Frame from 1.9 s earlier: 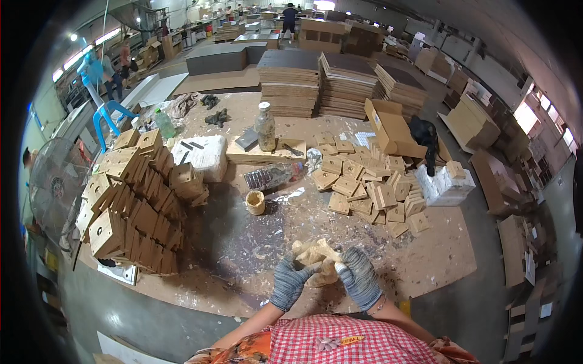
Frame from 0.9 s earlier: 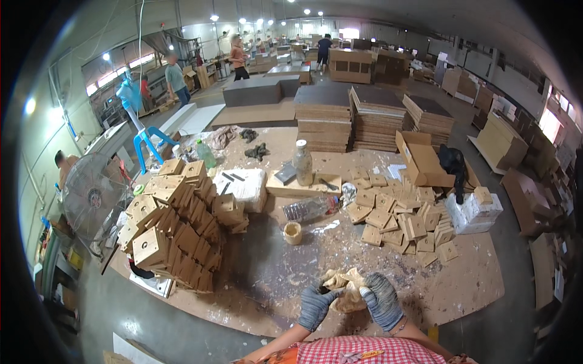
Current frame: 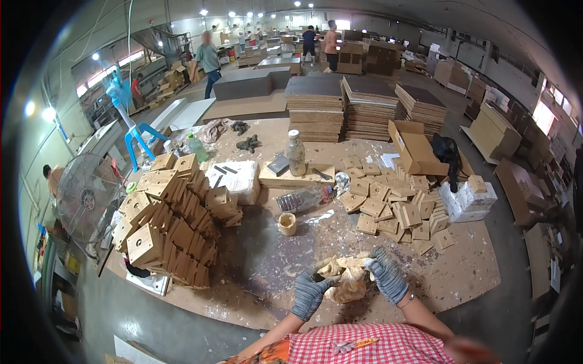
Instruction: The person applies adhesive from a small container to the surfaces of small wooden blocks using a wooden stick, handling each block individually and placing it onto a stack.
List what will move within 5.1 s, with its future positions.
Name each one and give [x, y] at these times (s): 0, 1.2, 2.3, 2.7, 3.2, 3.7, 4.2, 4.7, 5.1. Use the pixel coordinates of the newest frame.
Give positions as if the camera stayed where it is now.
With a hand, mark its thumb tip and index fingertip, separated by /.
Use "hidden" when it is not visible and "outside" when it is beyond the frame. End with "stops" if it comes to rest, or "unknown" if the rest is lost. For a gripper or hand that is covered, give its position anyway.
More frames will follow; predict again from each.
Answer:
crumpled beige-stained plastic bag: [349, 280] [346, 285] [344, 286] stops
left hand: [338, 278]/[332, 260] [338, 281]/[337, 271] [334, 282]/[334, 272] [329, 283]/[330, 271] [328, 284]/[329, 273] [331, 283]/[330, 271] [336, 284]/[334, 272] [334, 282]/[332, 269] [330, 279]/[326, 265]
right hand: [367, 264]/[365, 263] [356, 278]/[357, 267] [357, 278]/[357, 267] [352, 279]/[353, 268] [345, 281]/[345, 273] [357, 279]/[356, 270] [357, 281]/[356, 271] [351, 285]/[351, 275] [351, 284]/[350, 274]

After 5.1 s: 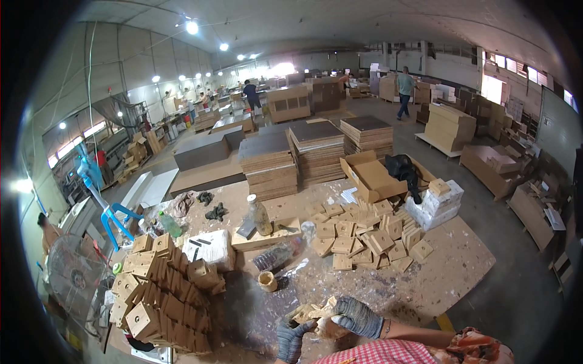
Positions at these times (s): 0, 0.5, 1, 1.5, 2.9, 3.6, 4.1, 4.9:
lump of tan putty: [303, 315] [303, 315] [304, 311] [310, 318] [271, 329] [331, 307] [424, 291] [426, 297]
left hand: [313, 321]/[308, 309] [314, 323]/[307, 309] [312, 319]/[306, 307] [321, 324]/[314, 310] [281, 331]/[267, 325] [338, 319]/[329, 309] [304, 314]/[302, 305] [357, 274]/[358, 265]
right hand: [335, 320]/[333, 312] [340, 315]/[337, 307] [344, 310]/[341, 302] [338, 307]/[338, 304] [281, 285]/[279, 271] [341, 309]/[332, 308] [425, 293]/[424, 290] [423, 299]/[428, 294]

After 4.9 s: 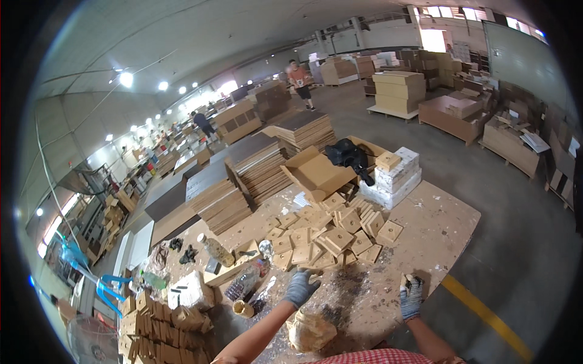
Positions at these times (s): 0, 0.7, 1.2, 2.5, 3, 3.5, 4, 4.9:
square wooden block with holes: hidden [338, 238] [306, 307] [333, 322] [338, 323] [335, 322] [311, 310] [312, 311]
left hand: [319, 282]/[318, 272] [347, 250]/[330, 232] [314, 317]/[316, 309] [341, 316]/[347, 313] [333, 319]/[341, 319] [330, 321]/[339, 323] [302, 313]/[313, 314] [304, 316]/[310, 313]

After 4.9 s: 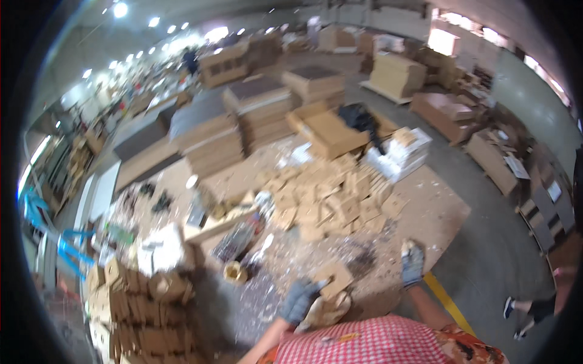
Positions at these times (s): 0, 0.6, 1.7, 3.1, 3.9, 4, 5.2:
lump of tan putty: [407, 247] [328, 275] [324, 281] [344, 284] [351, 267] [351, 266] hidden
square wooden block with holes: [332, 279] [316, 281] [314, 286] [306, 273] [317, 269] [318, 269] [343, 276]
left hand: [324, 285]/[326, 281] [320, 289]/[315, 281] [329, 291]/[323, 281] [300, 278]/[301, 268] [311, 274]/[313, 268] [314, 276]/[314, 268] [397, 331]/[398, 315]
right hand: [404, 251]/[407, 247] [337, 280]/[333, 264] [334, 291]/[326, 275] [348, 293]/[344, 277] [353, 284]/[351, 261] [353, 282]/[352, 261] [366, 268]/[364, 260]

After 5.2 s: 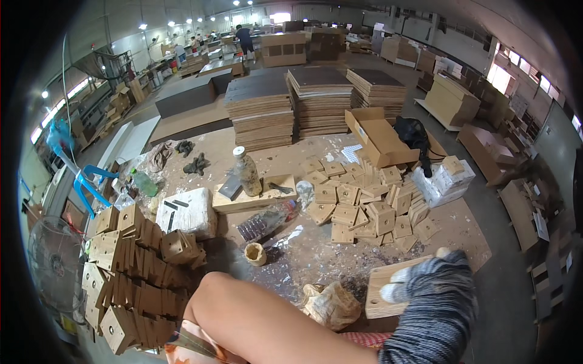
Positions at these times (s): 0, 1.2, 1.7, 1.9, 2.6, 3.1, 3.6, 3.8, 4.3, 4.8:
crumpled beige-stained plastic bag: [331, 306] [331, 306] [342, 308] [339, 304] [339, 306] [340, 322] [359, 309] [358, 315] [357, 310] [357, 310]
square wooden block with holes: [397, 288] [350, 299] [324, 301] [308, 304] [316, 315] [323, 316] [331, 316] [331, 316] [333, 304] [356, 306]
left hand: [432, 352]/[437, 336] [347, 302]/[346, 292] [319, 305]/[317, 296] [303, 307]/[301, 299] [317, 320]/[315, 311] [325, 320]/[326, 317] [320, 322]/[321, 315] [322, 321]/[324, 311] [326, 307]/[327, 298] [352, 309]/[352, 302]
right hand: [390, 284]/[390, 276] [392, 294]/[395, 288] [349, 311]/[353, 302] [342, 313]/[344, 302] [329, 308]/[327, 299] [328, 316]/[325, 306] [344, 293]/[343, 279] [347, 301]/[344, 281] [398, 292]/[405, 281] [386, 304]/[401, 288]

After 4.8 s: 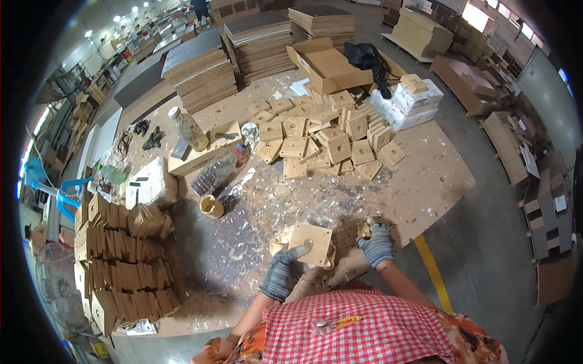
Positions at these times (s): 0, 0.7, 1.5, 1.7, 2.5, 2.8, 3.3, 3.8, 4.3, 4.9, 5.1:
lump of tan putty: [364, 229] [376, 212] [352, 233] [364, 219] [341, 227] [332, 227] [335, 220] [331, 243] [350, 232] [310, 253] [310, 250]
square wooden block with holes: [310, 244] [326, 247] [321, 245] [318, 245] [312, 251] [307, 252] [304, 238] [303, 227] [302, 224] [298, 222] [297, 223]
left hand: [303, 249]/[307, 240] [319, 252]/[324, 238] [316, 248]/[325, 235] [309, 244]/[321, 236] [298, 246]/[322, 242] [292, 244]/[317, 238] [292, 240]/[308, 236] [297, 231]/[310, 230] [296, 228]/[308, 225] [300, 229]/[302, 246] [296, 228]/[300, 246]
right hand: [356, 239]/[371, 221] [376, 229]/[386, 209] [360, 245]/[361, 228] [372, 232]/[374, 212] [349, 244]/[352, 222] [342, 242]/[344, 219] [345, 234]/[348, 215] [339, 254]/[340, 234] [352, 241]/[355, 227] [324, 260]/[320, 246] [325, 258]/[320, 243]

